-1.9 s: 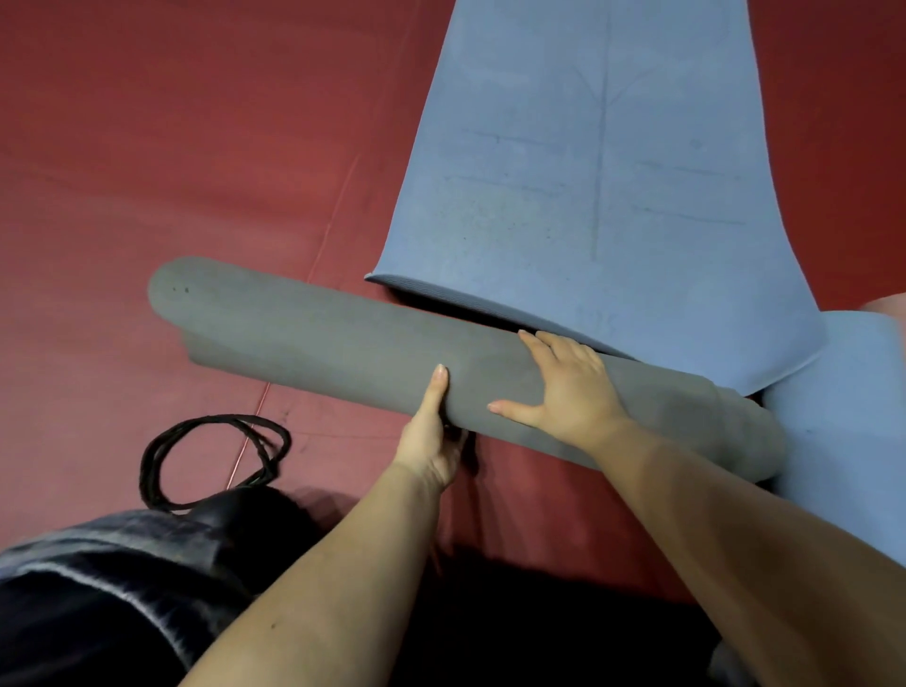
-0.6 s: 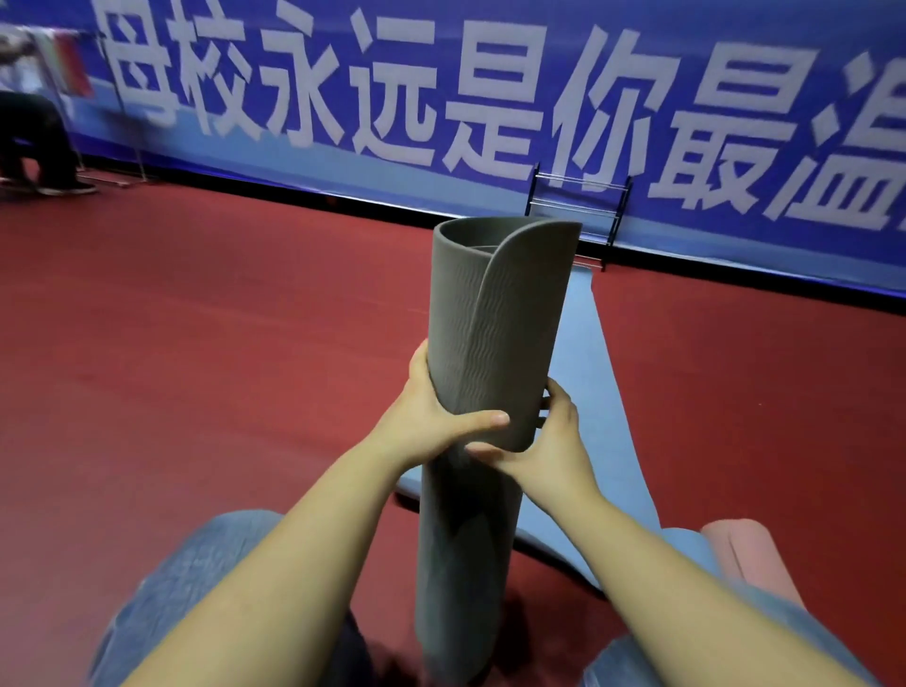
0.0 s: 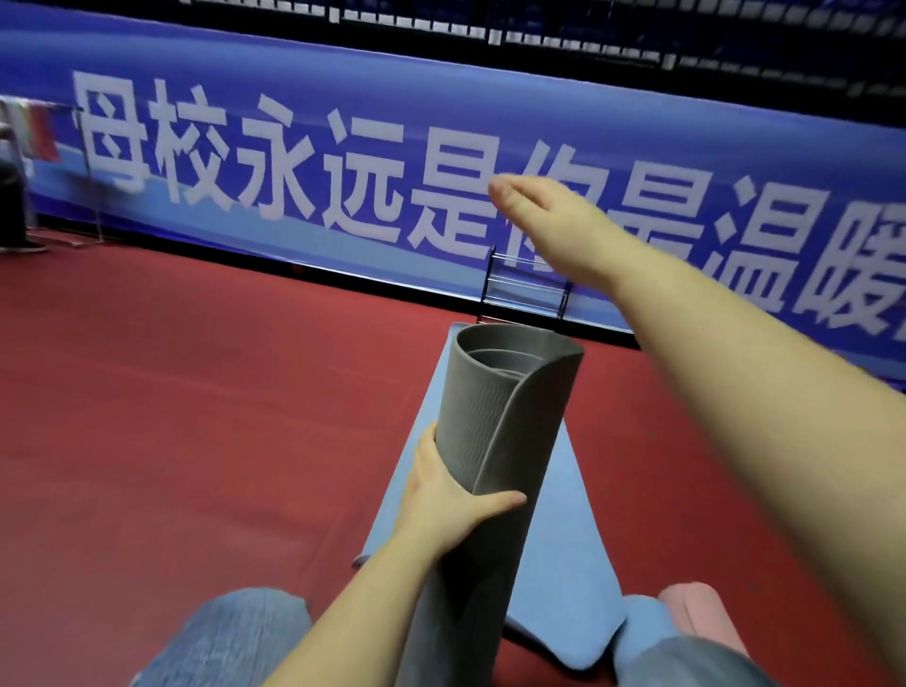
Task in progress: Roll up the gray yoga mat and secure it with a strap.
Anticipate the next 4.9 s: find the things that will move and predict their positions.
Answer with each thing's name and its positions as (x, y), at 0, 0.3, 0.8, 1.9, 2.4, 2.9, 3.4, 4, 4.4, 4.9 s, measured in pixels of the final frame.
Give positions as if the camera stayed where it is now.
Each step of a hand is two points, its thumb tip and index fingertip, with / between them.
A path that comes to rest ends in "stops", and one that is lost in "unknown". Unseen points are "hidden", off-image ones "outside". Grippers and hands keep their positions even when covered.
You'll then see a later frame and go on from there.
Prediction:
gray yoga mat: (484, 510) (485, 509) (480, 542) (455, 567) (459, 577) (455, 515) (311, 560) (275, 631) (303, 580) (399, 532)
black elastic loop strap: outside outside outside outside outside outside outside outside (190, 630) (343, 388)
left hand: (525, 499)/(444, 415) (524, 512)/(440, 409) (519, 542)/(426, 435) (490, 535)/(408, 448) (502, 519)/(426, 447) (398, 461)/(387, 436) (279, 555)/(272, 543) outside (182, 615)/(171, 610) (351, 383)/(352, 379)
right hand: (495, 167)/(504, 158) (447, 349)/(475, 323) (435, 396)/(457, 365) (489, 346)/(501, 332) (433, 424)/(503, 391) (353, 409)/(392, 345) (230, 519)/(253, 469) (179, 603)/(197, 556) (212, 546)/(233, 500) (343, 436)/(393, 389)

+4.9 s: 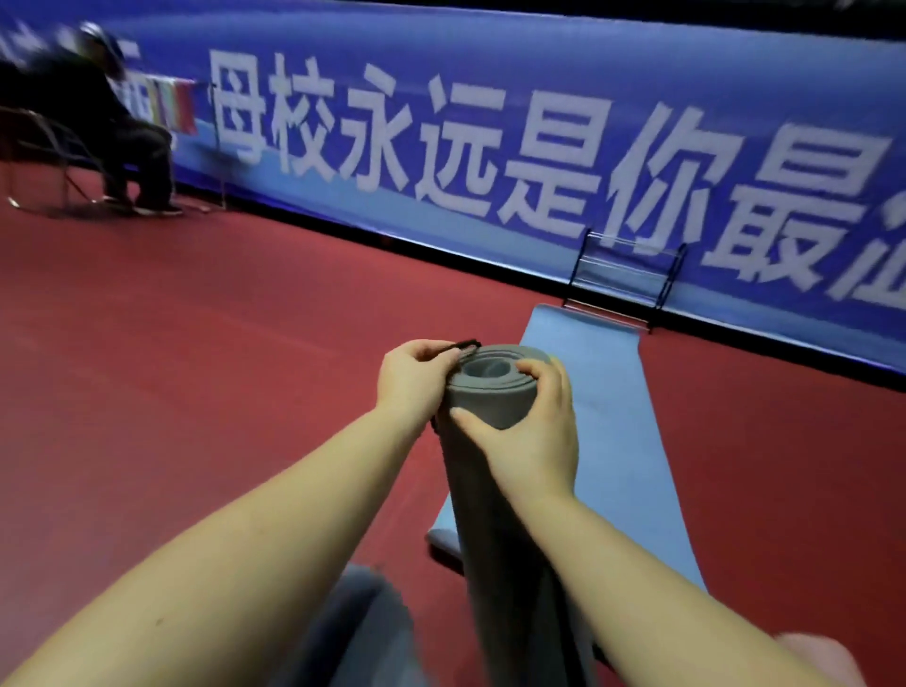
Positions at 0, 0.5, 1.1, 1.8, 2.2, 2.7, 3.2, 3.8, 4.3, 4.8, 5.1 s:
gray yoga mat: (507, 531) (615, 575) (616, 609) (625, 629) (631, 635) (631, 626) (627, 628) (624, 645) (611, 638) (596, 589) (587, 589)
black elastic loop strap: (456, 357) (715, 392) (733, 427) (738, 472) (758, 494) (741, 489) (708, 491) (686, 505) (643, 499) (635, 481) (621, 473)
left hand: (461, 352)/(463, 348) (716, 435)/(661, 390) (674, 476)/(644, 428) (682, 503)/(648, 446) (686, 495)/(659, 448) (677, 497)/(655, 446) (666, 492)/(634, 458) (635, 483)/(602, 476) (542, 435)/(542, 456) (551, 457)/(561, 458) (535, 448)/(552, 463)
right hand: (451, 411)/(511, 365) (643, 444)/(748, 403) (710, 440)/(735, 347) (736, 455)/(738, 453) (752, 516)/(727, 513) (717, 479)/(713, 423) (683, 504)/(650, 407) (663, 502)/(653, 439) (653, 493)/(648, 428) (717, 475)/(713, 451) (680, 457)/(681, 492)

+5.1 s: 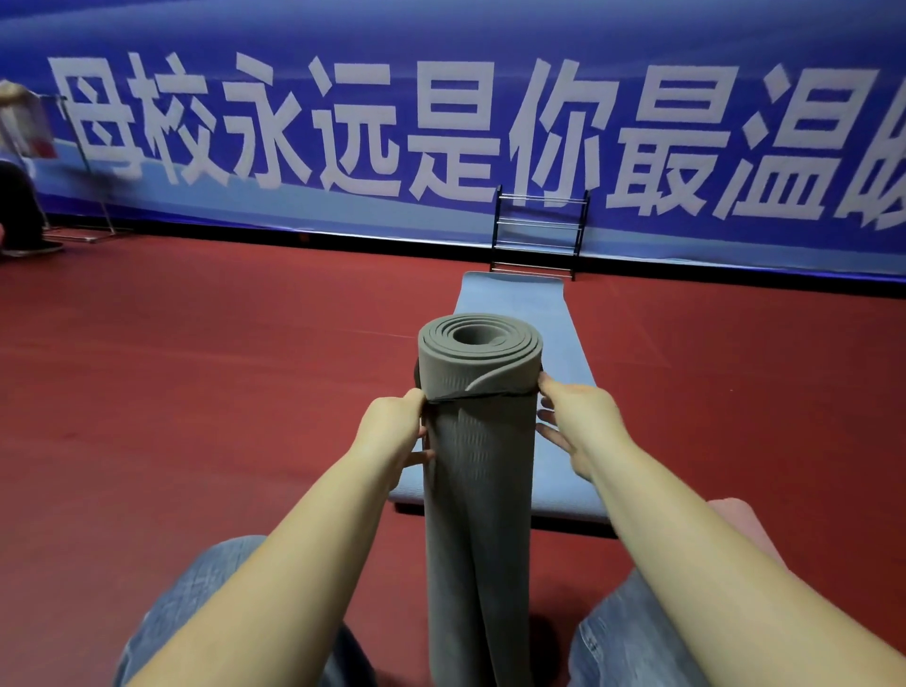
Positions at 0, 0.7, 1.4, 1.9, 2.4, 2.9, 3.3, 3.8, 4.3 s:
gray yoga mat: (478, 496) (485, 497) (479, 495) (469, 495) (456, 482) (452, 476) (448, 479) (512, 318) (711, 469)
black elastic loop strap: (478, 395) (481, 513) (471, 521) (463, 517) (450, 527) (446, 541) (444, 533) (542, 366) (747, 416)
left hand: (419, 396)/(436, 405) (430, 512)/(442, 517) (410, 435)/(427, 476) (417, 480)/(421, 486) (404, 510)/(405, 517) (400, 533)/(404, 535) (418, 508)/(409, 490) (516, 340)/(489, 344) (724, 399)/(728, 422)
right hand: (534, 374)/(537, 400) (539, 503)/(535, 512) (526, 451)/(514, 474) (515, 466)/(512, 479) (499, 503)/(498, 505) (496, 522)/(489, 529) (477, 503)/(478, 493) (560, 316)/(555, 326) (758, 389)/(754, 408)

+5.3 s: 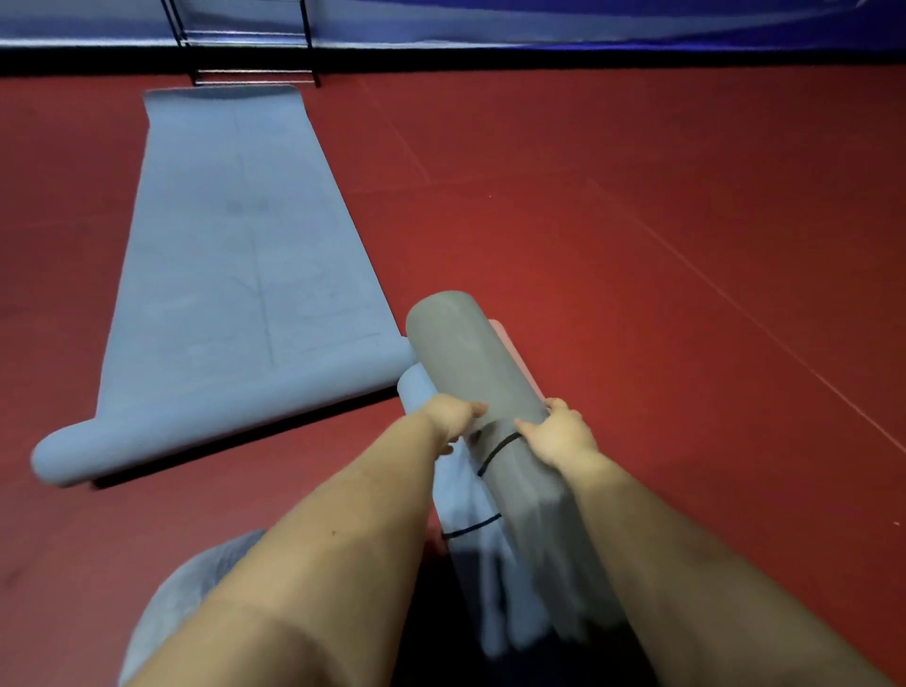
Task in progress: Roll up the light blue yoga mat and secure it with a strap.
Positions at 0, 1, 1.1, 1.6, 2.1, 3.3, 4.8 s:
gray yoga mat: (512, 446) (492, 356) stops
black elastic loop strap: (498, 450) hidden hidden hidden (467, 433) hidden hidden
light blue yoga mat: (248, 269) (212, 264) (219, 271) (207, 277) (167, 311) (230, 399) (231, 399)
left hand: (487, 404)/(473, 411) (191, 407)/(183, 377) (204, 407)/(192, 377) (156, 424)/(156, 419) (75, 486)/(78, 486) (208, 570)/(217, 549) (219, 547)/(213, 541)
right hand: (515, 417)/(546, 403) (269, 379)/(273, 349) (288, 378)/(285, 351) (261, 353)/(261, 347) (235, 440)/(241, 435) (307, 556)/(301, 525) (286, 524)/(300, 515)

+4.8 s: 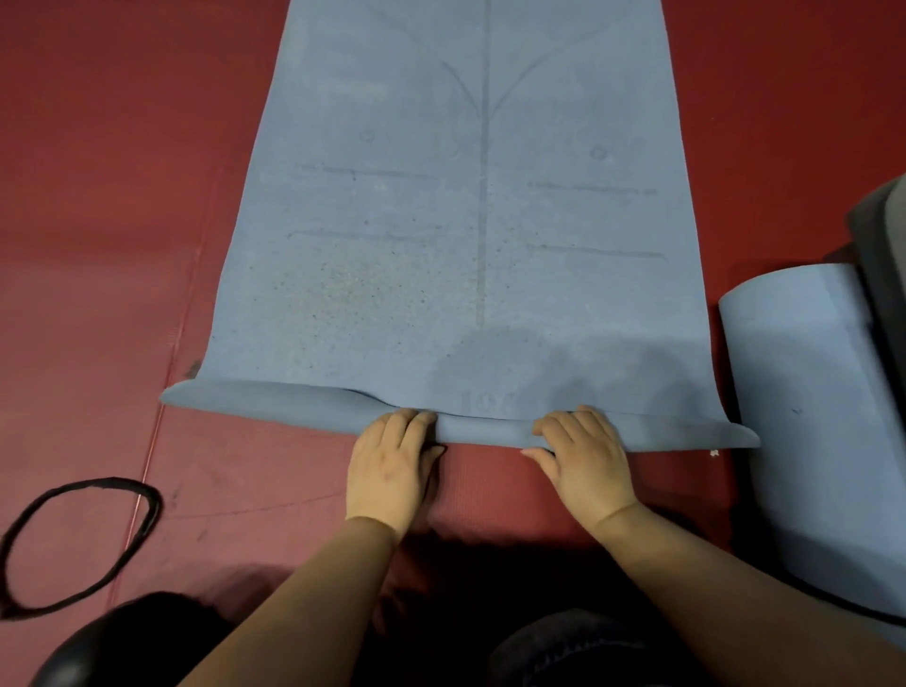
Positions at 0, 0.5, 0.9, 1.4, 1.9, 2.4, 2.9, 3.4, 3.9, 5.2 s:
light blue yoga mat: (474, 227) (478, 223) (480, 223) (481, 217) (481, 221) (483, 205) (483, 196) (481, 191) (483, 263) (479, 215)
left hand: (438, 442)/(423, 423) (445, 390)/(434, 377) (446, 410)/(421, 404) (442, 376)/(432, 371) (436, 373)/(422, 365) (440, 342)/(422, 342) (438, 328)/(429, 307) (434, 336)/(433, 312) (428, 452)/(437, 419) (463, 389)/(449, 365)
right hand: (523, 443)/(542, 436) (530, 425)/(546, 422) (526, 408)/(536, 398) (512, 404)/(523, 391) (513, 379)/(515, 367) (517, 361)/(516, 344) (522, 373)/(524, 331) (514, 341)/(509, 315) (526, 452)/(518, 421) (499, 375)/(508, 346)

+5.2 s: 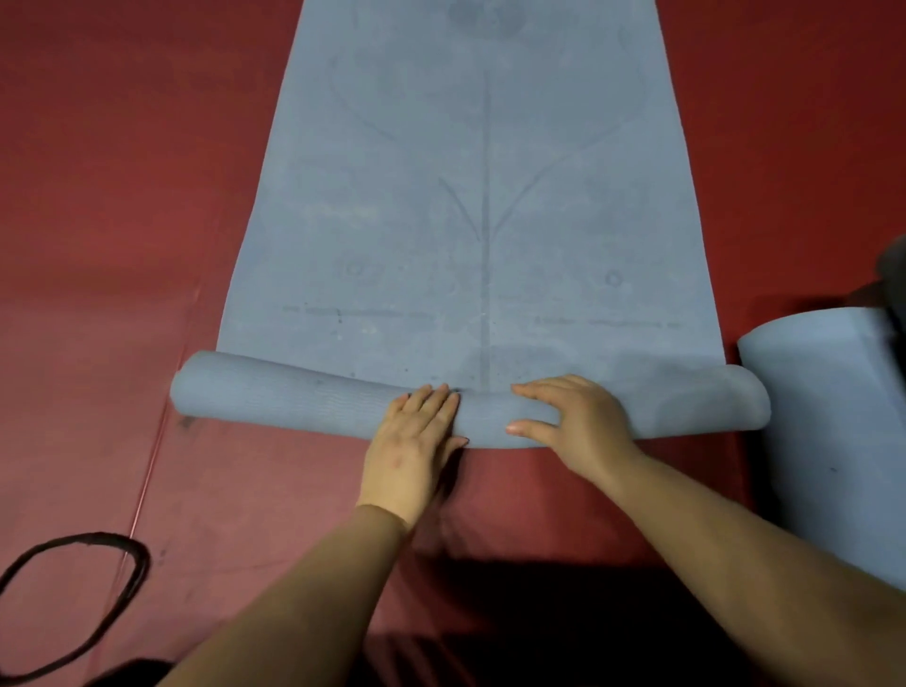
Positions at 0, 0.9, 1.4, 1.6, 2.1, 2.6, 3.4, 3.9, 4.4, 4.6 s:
light blue yoga mat: (481, 255) (488, 226) (488, 212) (482, 240) (472, 341) (470, 329) (471, 275) (473, 244) (471, 217) (470, 217)
left hand: (465, 437)/(451, 408) (482, 387)/(463, 357) (484, 362)/(474, 319) (480, 410)/(472, 365) (490, 564)/(477, 501) (477, 515)/(452, 468) (472, 399)/(449, 364) (476, 340)/(445, 323) (486, 328)/(449, 278) (480, 348)/(456, 287)
right hand: (503, 422)/(514, 389) (489, 361)/(503, 326) (494, 363)/(506, 333) (488, 408)/(501, 381) (495, 561)/(504, 514) (488, 488)/(500, 440) (473, 429)/(498, 380) (477, 357)/(494, 322) (479, 327)/(497, 280) (486, 349)/(495, 279)

